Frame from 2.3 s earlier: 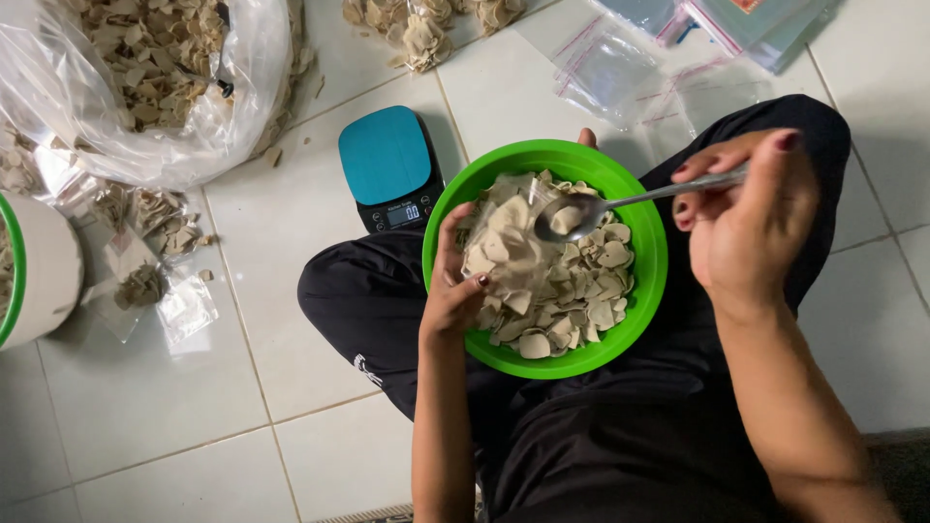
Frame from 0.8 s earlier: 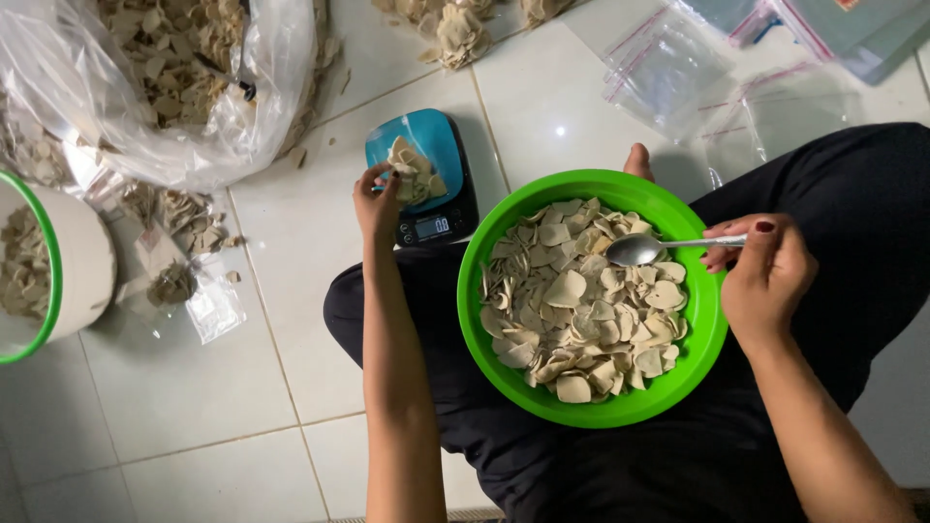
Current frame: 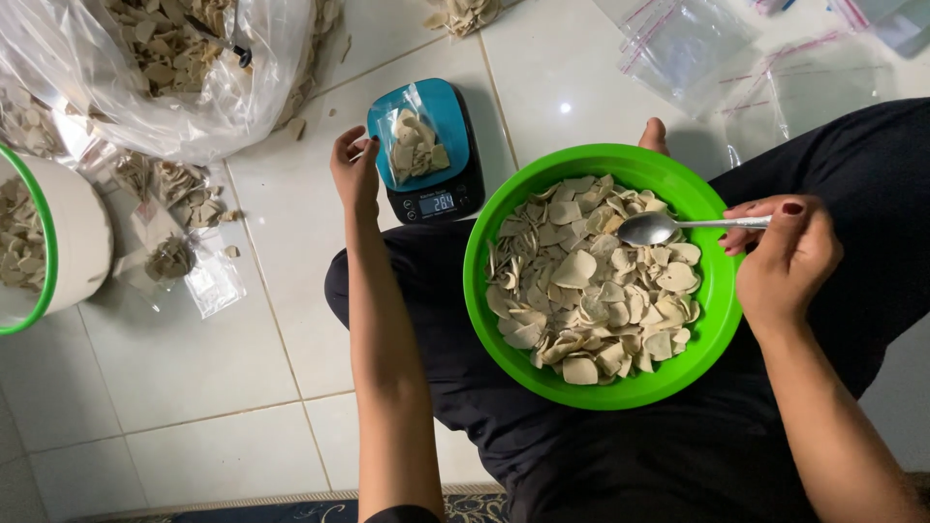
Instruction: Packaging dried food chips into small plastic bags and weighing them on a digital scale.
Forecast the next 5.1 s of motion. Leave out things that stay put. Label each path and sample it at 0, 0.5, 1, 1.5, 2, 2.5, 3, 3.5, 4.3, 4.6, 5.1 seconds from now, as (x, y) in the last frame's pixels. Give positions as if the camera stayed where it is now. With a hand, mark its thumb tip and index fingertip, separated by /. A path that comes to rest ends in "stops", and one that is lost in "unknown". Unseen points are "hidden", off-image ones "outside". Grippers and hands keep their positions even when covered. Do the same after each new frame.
metal spoon: (689, 225) (687, 224) (683, 223) (686, 221) (685, 216) (688, 209) (685, 214) (696, 212) (733, 222) (727, 235) (696, 277)
small clear bag of chips: (413, 144) (413, 144) (412, 141) (415, 102) (452, 6) outside outside (434, 22) stops
small clear plastic bag: hidden hidden hidden hidden outside outside outside outside (632, 2) (636, 12) (522, 235)
left hand: (374, 139)/(365, 129) (375, 128)/(368, 124) (386, 128)/(373, 131) (376, 90)/(379, 98) (398, 5)/(401, 4) (458, 13)/(414, 14) outside (653, 37)/(628, 24) (638, 44)/(636, 45) (624, 30)/(642, 9) (537, 255)/(516, 216)
right hand: (793, 203)/(761, 215) (791, 201)/(757, 215) (786, 200)/(753, 214) (782, 203)/(749, 220) (780, 207)/(742, 224) (782, 201)/(744, 219) (781, 209)/(741, 226) (781, 214)/(743, 224) (809, 204)/(768, 217) (813, 209)/(771, 223) (850, 264)/(775, 269)

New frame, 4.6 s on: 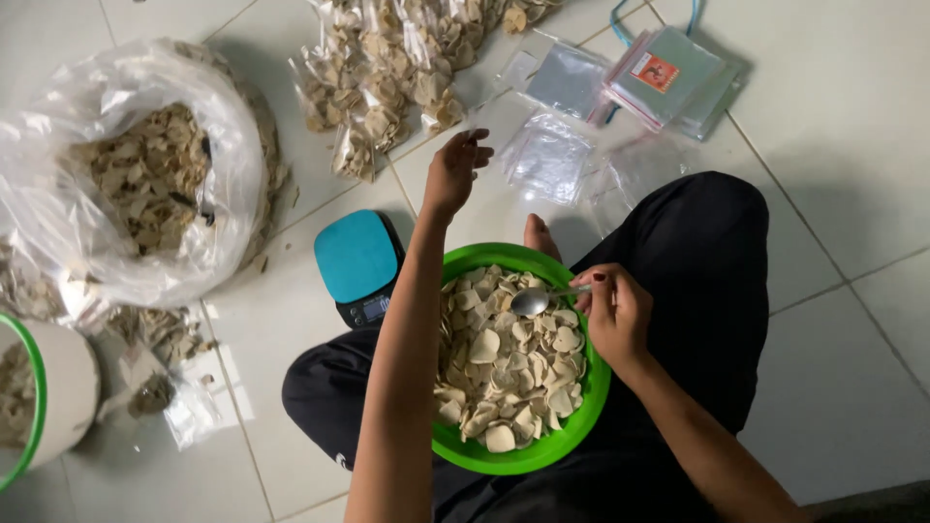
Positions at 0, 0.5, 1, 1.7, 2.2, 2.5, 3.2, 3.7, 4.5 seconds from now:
metal spoon: (555, 295) (531, 328) (512, 350) (498, 365) (432, 407) (433, 420) (435, 376) (425, 358) (415, 405)
small clear plastic bag: (482, 134) (398, 303) (386, 338) (392, 342) (395, 332) (397, 332) (410, 352) (420, 347) (412, 366)
left hand: (471, 146)/(484, 132) (406, 318)/(390, 286) (394, 346)/(401, 334) (416, 355)/(410, 352) (438, 358)/(408, 356) (430, 369)/(396, 386) (440, 382)/(416, 393) (429, 382)/(406, 408) (348, 379)/(359, 332)
right hand: (605, 272)/(584, 284) (618, 308)/(582, 317) (621, 346)/(577, 350) (611, 376)/(566, 373) (518, 425)/(503, 411) (519, 425)/(502, 413) (508, 403)/(488, 401) (483, 411)/(466, 403) (466, 447)/(453, 438)

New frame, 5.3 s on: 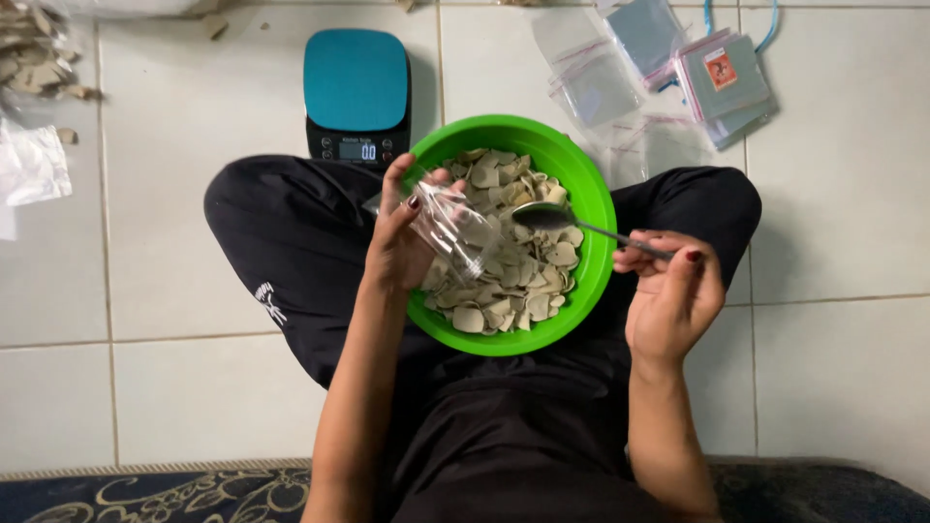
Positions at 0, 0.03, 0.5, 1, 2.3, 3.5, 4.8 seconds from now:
metal spoon: (589, 228) (595, 224) (605, 247) (585, 277) (580, 269) (562, 249) (571, 233)
small clear plastic bag: (448, 225) (451, 225) (439, 238) (445, 240) (468, 231) (467, 224) (470, 220)
left hand: (417, 200)/(407, 158) (418, 202)/(408, 158) (409, 207)/(408, 160) (410, 207)/(411, 160) (423, 205)/(433, 164) (420, 202)/(423, 166) (470, 229)/(434, 168)
right hand: (696, 255)/(658, 248) (696, 252)/(659, 247) (667, 252)/(648, 259) (637, 241)/(615, 260) (656, 239)/(633, 254) (641, 228)/(614, 243) (658, 230)/(624, 238)

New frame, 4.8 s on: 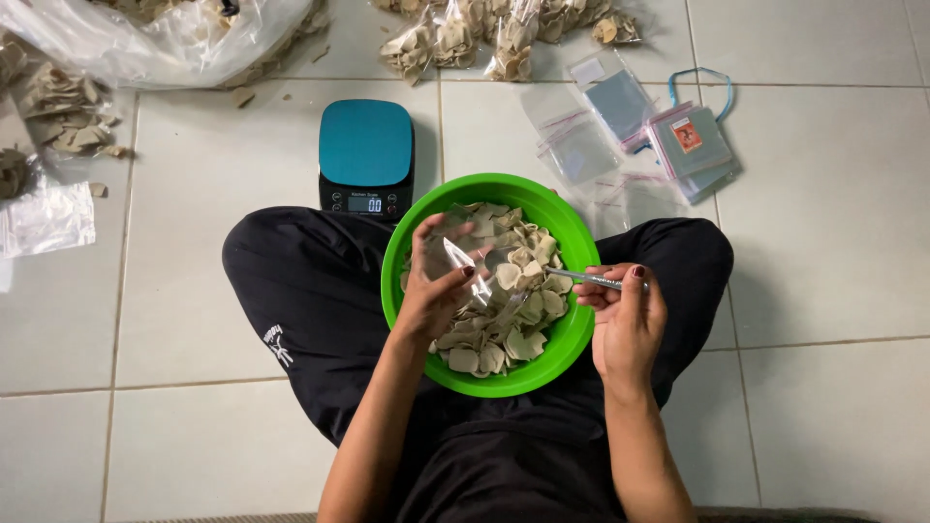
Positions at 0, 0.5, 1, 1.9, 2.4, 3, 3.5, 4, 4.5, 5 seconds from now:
metal spoon: (564, 273) (549, 268) (540, 269) (532, 314) (520, 321) (539, 309) (539, 307) (608, 273) (525, 249) (536, 281)
small clear plastic bag: (472, 261) (477, 261) (473, 267) (468, 265) (465, 261) (464, 259) (461, 256) (463, 253) (465, 257) (453, 248)
left hand: (472, 269)/(439, 216) (459, 257)/(453, 225) (443, 248)/(456, 227) (435, 247)/(445, 224) (434, 247)/(444, 222) (429, 244)/(438, 218) (428, 242)/(432, 216) (441, 248)/(433, 220) (437, 247)/(443, 218) (437, 248)/(424, 206)
right hand: (641, 269)/(612, 278) (630, 286)/(600, 286) (643, 318)/(607, 308) (579, 285)/(562, 305) (544, 291)/(528, 306) (574, 277)/(555, 294) (592, 271)/(572, 289) (697, 246)/(666, 267) (599, 283)/(574, 278) (585, 278)/(569, 289)

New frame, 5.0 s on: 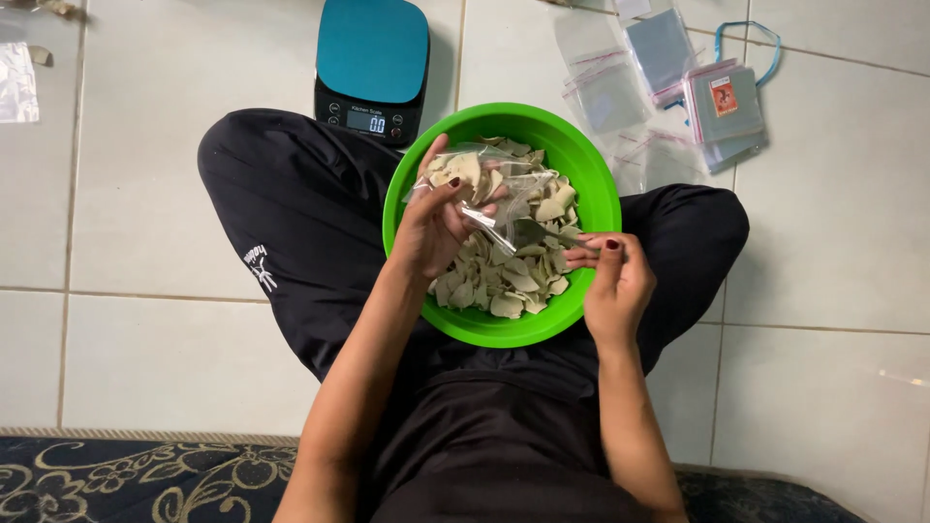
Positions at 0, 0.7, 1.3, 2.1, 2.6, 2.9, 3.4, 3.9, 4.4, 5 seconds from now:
metal spoon: (559, 237) (551, 251) (521, 252) (607, 251) (563, 228) (598, 235) (586, 256) (532, 262) (539, 272) (527, 275)
small clear plastic bag: (472, 189) (470, 176) (465, 171) (473, 170) (495, 196) (497, 202) (478, 181) stops
left hand: (456, 186)/(444, 136) (441, 179)/(446, 136) (444, 178)/(443, 140) (442, 184)/(435, 132) (443, 178)/(457, 161) (443, 179)/(464, 158) (430, 163)/(455, 133) (424, 167)/(447, 137) (431, 168)/(451, 138) (435, 166)/(455, 137)
right hand: (615, 241)/(592, 249) (591, 255)/(572, 280) (567, 266)/(546, 280) (715, 259)/(681, 271) (606, 261)/(584, 260) (696, 320)/(661, 295) (678, 275)/(647, 276) (597, 262)/(574, 270) (575, 257)/(558, 270) (566, 247)/(548, 262)

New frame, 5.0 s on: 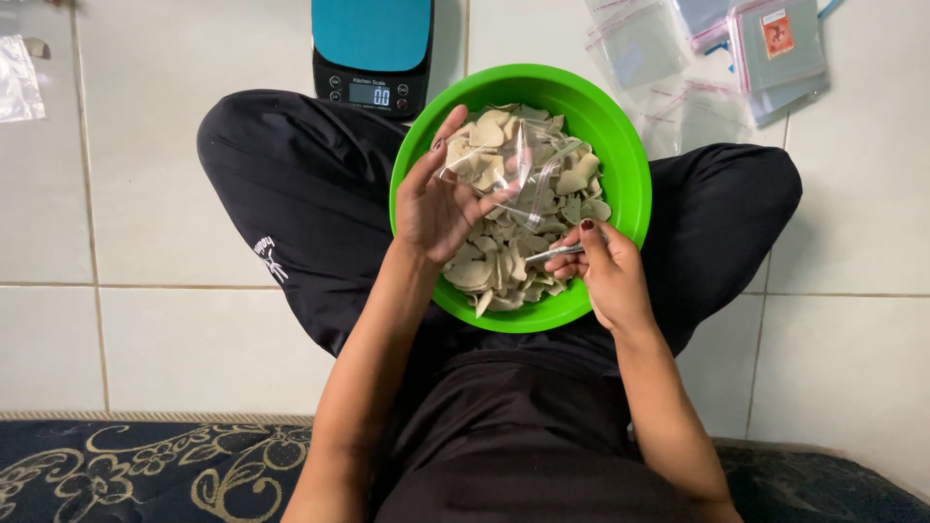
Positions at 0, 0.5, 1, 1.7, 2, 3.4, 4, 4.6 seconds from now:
metal spoon: (546, 256) (616, 244) (658, 218) (584, 185) (607, 176) (609, 209) (697, 207) (577, 235)
small clear plastic bag: (494, 160) (490, 151) (489, 145) (502, 175) (496, 171) (524, 171) (490, 171) (481, 153)
left hand: (440, 145)/(462, 109) (437, 145)/(451, 104) (442, 141)/(456, 104) (453, 153)/(473, 113) (443, 148)/(469, 117) (486, 183)/(495, 139) (463, 194)/(459, 138) (450, 170)/(449, 124)
right hand: (588, 224)/(569, 241) (690, 215)/(661, 234) (757, 191)/(723, 216) (664, 177)/(629, 190) (716, 225)/(676, 218) (715, 259)/(677, 254) (831, 279)/(777, 268) (644, 217)/(614, 232)

